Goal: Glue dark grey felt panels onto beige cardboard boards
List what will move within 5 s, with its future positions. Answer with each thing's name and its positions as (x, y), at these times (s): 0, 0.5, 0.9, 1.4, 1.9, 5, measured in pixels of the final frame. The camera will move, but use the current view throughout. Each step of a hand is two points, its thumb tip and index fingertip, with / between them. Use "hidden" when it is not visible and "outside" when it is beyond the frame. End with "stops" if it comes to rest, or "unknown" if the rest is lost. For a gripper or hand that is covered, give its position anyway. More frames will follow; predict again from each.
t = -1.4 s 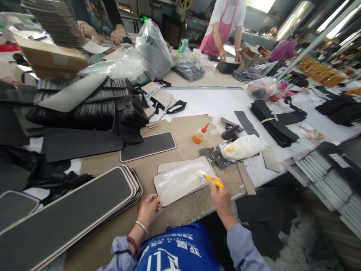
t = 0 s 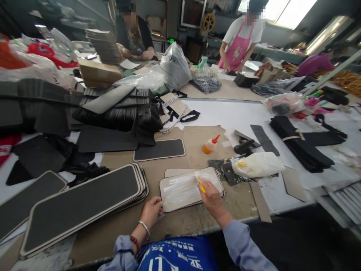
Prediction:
yellow-handled glue brush: (201, 185) (177, 193) (173, 197) (194, 201) (224, 193) (167, 154)
dark grey felt panel: (107, 140) (107, 140) (107, 140) (107, 140) (107, 140) (66, 119)
left hand: (164, 202)/(163, 203) (164, 202)/(163, 203) (164, 202)/(162, 203) (164, 203)/(163, 203) (165, 202)/(164, 203) (68, 136)/(79, 123)
right hand: (200, 186)/(196, 180) (176, 195)/(172, 190) (171, 200)/(165, 193) (195, 204)/(191, 199) (223, 193)/(221, 187) (159, 150)/(157, 160)

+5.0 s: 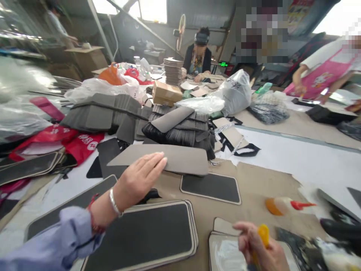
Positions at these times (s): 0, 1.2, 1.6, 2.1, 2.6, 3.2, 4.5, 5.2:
yellow-handled glue brush: (263, 237) outside outside outside (292, 269) (292, 269) outside outside
dark grey felt panel: (164, 159) outside outside outside outside outside outside outside
right hand: (255, 229)/(234, 226) outside outside outside outside outside outside outside

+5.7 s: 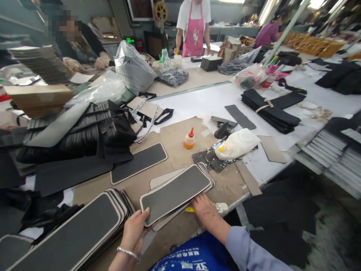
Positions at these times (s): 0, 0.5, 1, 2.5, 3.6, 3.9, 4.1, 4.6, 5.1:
yellow-handled glue brush: (204, 209) (204, 209) (220, 178) (205, 171) stops
beige cardboard board: (175, 194) (167, 207) (180, 197) (177, 196) (179, 193) stops
dark grey felt panel: (175, 194) (166, 207) (180, 196) (178, 196) (179, 193) stops
beige cardboard board: (172, 215) (180, 215) stops
left hand: (150, 208)/(149, 211) (143, 226)/(140, 227) (157, 213)/(157, 212) (153, 208)/(153, 214) (148, 208)/(153, 210) (151, 210)/(152, 213) stops
right hand: (195, 202)/(189, 197) (205, 189)/(196, 182) (217, 180)/(211, 176) (202, 176)/(205, 176) stops

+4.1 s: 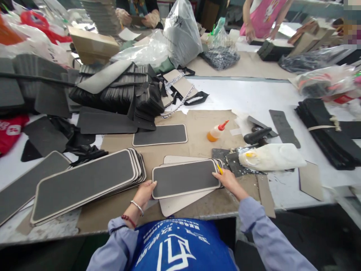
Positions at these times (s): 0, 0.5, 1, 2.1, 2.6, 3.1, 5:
yellow-handled glue brush: (221, 171) (220, 171) (219, 170) (227, 165) (142, 158) (198, 170) (256, 160)
beige cardboard board: (186, 178) (185, 178) (187, 178) (184, 173) (105, 181) (84, 183) (84, 183)
dark grey felt panel: (186, 178) (185, 178) (187, 178) (184, 173) (105, 180) (84, 182) (84, 182)
beige cardboard board: (185, 199) (185, 199) (185, 199) (185, 199) (185, 199) (181, 189) hidden
left hand: (160, 182)/(159, 185) (159, 182)/(158, 186) (160, 180)/(158, 185) (141, 180)/(143, 183) (13, 203)/(31, 200) unknown
right hand: (214, 173)/(217, 176) (214, 174)/(216, 175) (214, 173)/(215, 175) (215, 169)/(222, 174) (130, 163)/(138, 168) (191, 169)/(194, 173) (253, 162)/(249, 160)

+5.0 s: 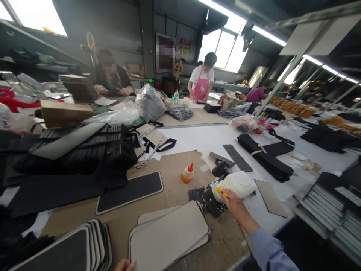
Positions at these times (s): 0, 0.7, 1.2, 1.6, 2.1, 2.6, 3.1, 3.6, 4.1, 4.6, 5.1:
yellow-handled glue brush: (222, 193) (236, 200) (247, 207) (195, 223) (173, 225) (192, 214) (203, 225) (156, 260) (161, 263) (209, 240) outside

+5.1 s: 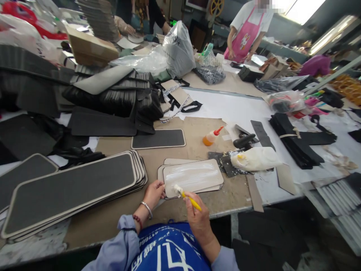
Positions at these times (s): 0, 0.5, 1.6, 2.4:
yellow-handled glue brush: (188, 199) (182, 190) (217, 171) (182, 170)
right hand: (186, 201)/(182, 194) (186, 190)/(181, 186) (215, 173)/(212, 167) (182, 168)/(178, 168)

